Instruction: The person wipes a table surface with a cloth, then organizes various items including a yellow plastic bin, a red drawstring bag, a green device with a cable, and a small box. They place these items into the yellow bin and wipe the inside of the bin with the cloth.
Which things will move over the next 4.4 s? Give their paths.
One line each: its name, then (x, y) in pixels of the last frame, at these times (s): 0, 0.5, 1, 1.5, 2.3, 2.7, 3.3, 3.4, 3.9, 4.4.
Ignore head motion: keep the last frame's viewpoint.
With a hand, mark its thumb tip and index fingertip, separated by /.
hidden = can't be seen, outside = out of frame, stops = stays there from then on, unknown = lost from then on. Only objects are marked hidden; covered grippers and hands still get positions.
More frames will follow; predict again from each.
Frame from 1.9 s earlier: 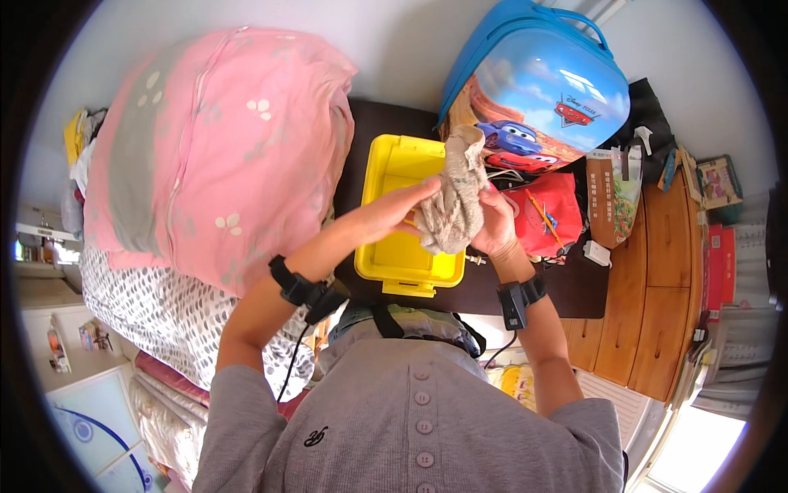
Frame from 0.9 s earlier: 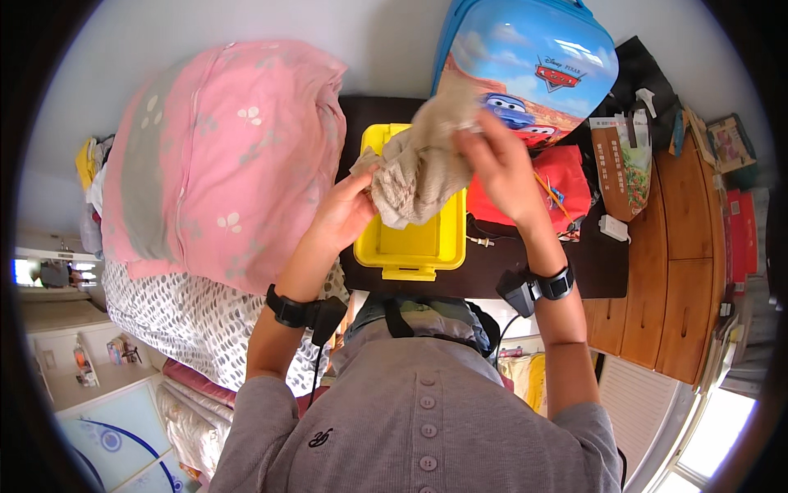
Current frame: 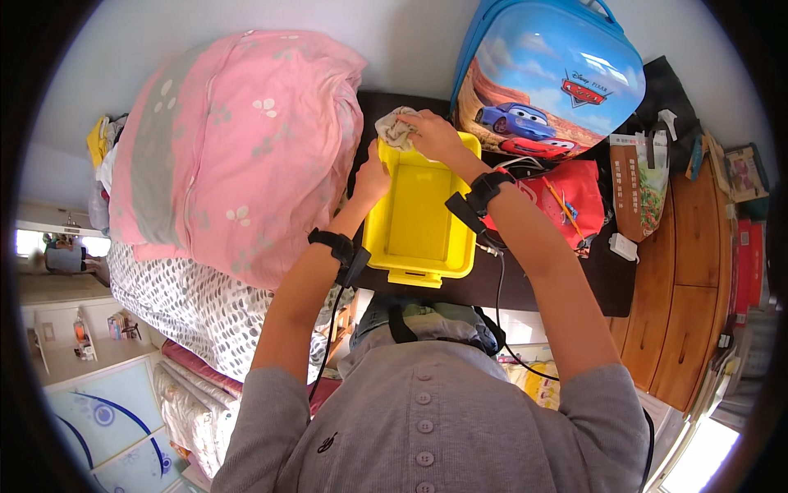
beige cleaning cloth: (396, 128) (416, 139) (450, 145) (459, 248) (440, 261) (483, 188) (525, 215) (533, 204) (414, 256) (462, 184)
yellow plastic bin: (421, 210) (420, 208) (422, 201) (424, 200) (436, 199) (435, 208) (421, 204) (409, 208) (390, 226) (364, 233)
left hand: (386, 165)/(372, 137) (384, 171)/(373, 141) (380, 167)/(366, 140) (385, 165)/(368, 138) (416, 259)/(407, 243) (449, 299)/(448, 262) (427, 283)/(427, 261) (418, 278)/(412, 254) (384, 274)/(376, 256) (332, 273)/(329, 254)
right hand: (414, 135)/(401, 117) (425, 134)/(415, 122) (470, 156)/(452, 136) (484, 265)/(458, 250) (468, 268)/(446, 249) (496, 196)/(493, 174) (540, 224)/(539, 203) (547, 214)/(549, 191) (442, 264)/(417, 257) (485, 193)/(486, 163)

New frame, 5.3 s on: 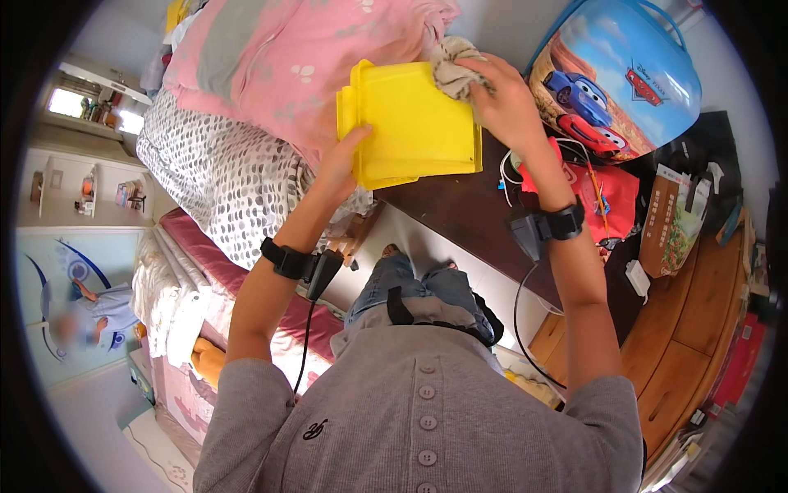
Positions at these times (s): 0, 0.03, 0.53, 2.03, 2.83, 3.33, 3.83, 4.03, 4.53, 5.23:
beige cleaning cloth: (457, 69) (448, 68) (424, 134) (490, 154) (418, 130) (551, 112) (494, 174) (502, 115) (484, 127) (480, 174)
yellow plastic bin: (410, 123) (408, 123) (438, 111) (418, 128) (439, 121) (420, 121) (415, 121) (413, 125) (408, 124) (401, 130)
left hand: (367, 127)/(373, 118) (367, 126)/(372, 117) (407, 117)/(409, 108) (362, 132)/(364, 116) (387, 128)/(390, 109) (370, 122)/(370, 107) (346, 124)/(351, 116) (343, 129)/(347, 120) (353, 134)/(356, 125) (355, 141)/(356, 132)
right hand: (479, 87)/(464, 63) (469, 87)/(453, 64) (453, 174)/(431, 162) (490, 145)/(489, 131) (431, 170)/(403, 148) (549, 139)/(547, 104) (495, 180)/(489, 157) (501, 140)/(498, 106) (483, 129)/(479, 109) (486, 175)/(484, 149)

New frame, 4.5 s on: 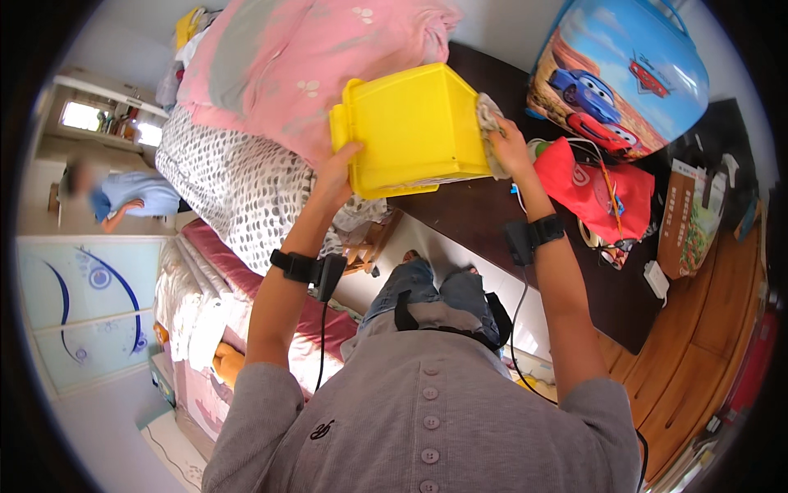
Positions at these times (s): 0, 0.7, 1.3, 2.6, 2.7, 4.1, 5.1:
beige cleaning cloth: (491, 131) (492, 177) (529, 231) (604, 290) (609, 276) stops
yellow plastic bin: (412, 132) (410, 136) (464, 123) stops
red drawstring bag: (596, 194) (596, 194) (596, 194) (596, 194) (596, 194) (629, 121) (582, 77)
left hand: (361, 144)/(365, 135) (363, 151)/(365, 142) (418, 145)/(412, 124) (567, 218)/(584, 197) (570, 214)/(589, 192) (570, 42)/(595, 31) (550, 53)/(559, 47)
right hand: (492, 132)/(487, 112) (496, 179)/(492, 153) (538, 239)/(534, 214) (615, 292)/(624, 287) (619, 287)/(633, 281) (675, 183)/(718, 183) (618, 95)/(610, 73)

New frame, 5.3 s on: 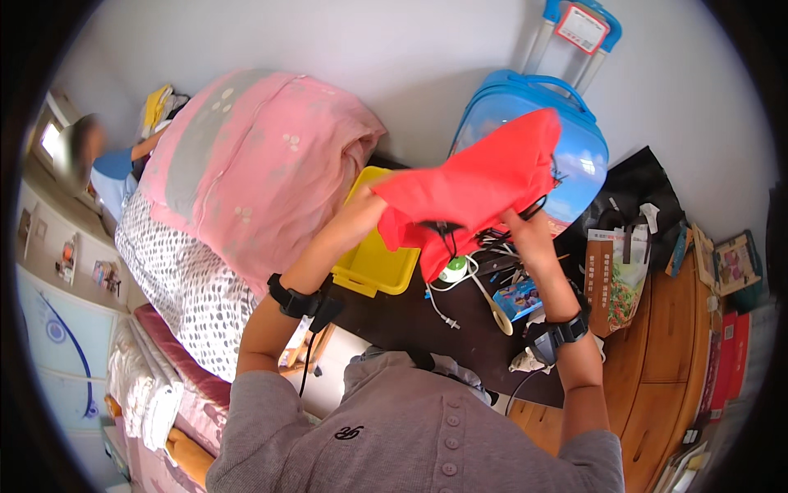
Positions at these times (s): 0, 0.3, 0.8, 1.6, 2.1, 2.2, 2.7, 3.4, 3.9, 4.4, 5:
red drawstring bag: (468, 195) (440, 191) (424, 190) (364, 207) (372, 201) (380, 198) (483, 199) (468, 220) (406, 289) (393, 283) (386, 254)
left hand: (397, 185)/(413, 174) (328, 169)/(350, 167) (328, 149)/(359, 155) (270, 173)/(284, 166) (326, 146)/(346, 133) (327, 145)/(344, 125) (405, 203)/(398, 184) (336, 213)/(346, 212) (315, 304)/(313, 276) (279, 283)/(289, 270) (269, 241)/(281, 231)
right hand: (496, 204)/(495, 193) (524, 176)/(516, 173) (490, 179)/(478, 175) (500, 238)/(510, 234) (424, 201)/(417, 152) (444, 180)/(436, 156) (558, 146)/(541, 121) (606, 225)/(593, 200) (520, 268)/(503, 252) (517, 262)/(502, 256) (518, 247)/(502, 249)

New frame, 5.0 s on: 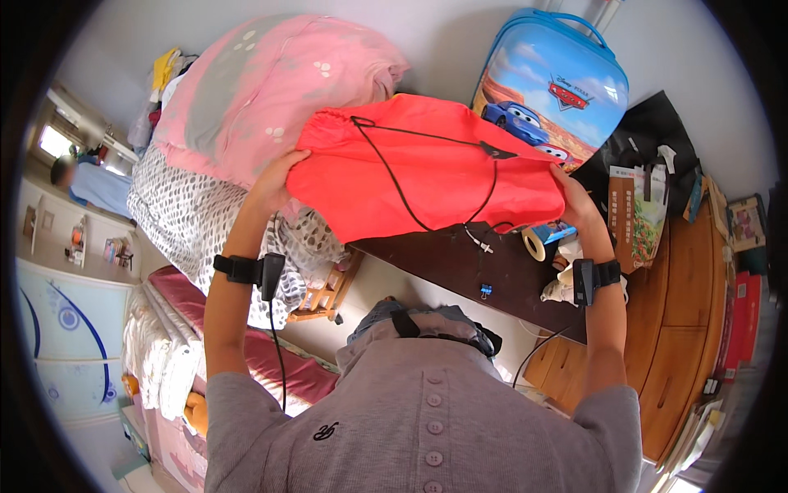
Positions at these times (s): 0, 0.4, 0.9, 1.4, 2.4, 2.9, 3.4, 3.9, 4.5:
red drawstring bag: (425, 169) (430, 160) (397, 189) (363, 211) (339, 162) (401, 187) (400, 151) (486, 144) (468, 171)
left hand: (307, 153)/(318, 146) (316, 155)/(330, 147) (324, 180)/(331, 128) (266, 221)/(262, 216) (275, 135)/(259, 68) (329, 103)/(324, 92) (430, 125)/(449, 112) (438, 232)/(446, 147) (446, 190)/(446, 178)
right hand: (552, 166)/(537, 170) (548, 183)/(556, 153) (478, 150)/(448, 124) (441, 157)/(408, 142) (464, 173)/(456, 151) (507, 150)/(501, 140) (425, 135)/(459, 97) (537, 94)/(529, 77) (539, 219)/(524, 220)

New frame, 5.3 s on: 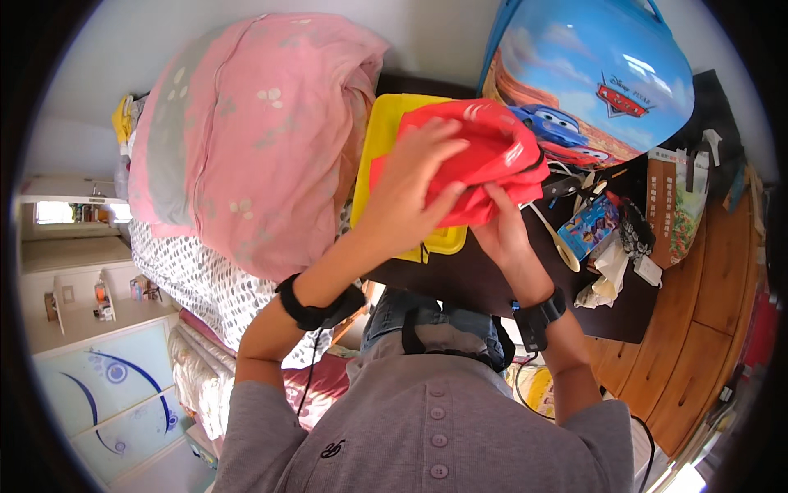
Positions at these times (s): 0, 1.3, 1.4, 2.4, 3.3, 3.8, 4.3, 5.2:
red drawstring bag: (468, 160) (453, 148) (458, 147) (429, 119) (422, 146) (392, 146) (591, 145) (667, 363)
left hand: (457, 187)/(462, 144) (433, 176)/(451, 134) (436, 174)/(452, 133) (420, 136)/(433, 138) (409, 166)/(404, 143) (415, 101)/(418, 105) (466, 190)/(482, 72) (731, 254)/(722, 231)
right hand: (489, 182)/(479, 163) (438, 177)/(443, 165) (443, 183)/(449, 172) (439, 148)/(435, 119) (442, 151)/(438, 140) (423, 154)/(444, 96) (688, 149)/(683, 125) (737, 398)/(740, 381)

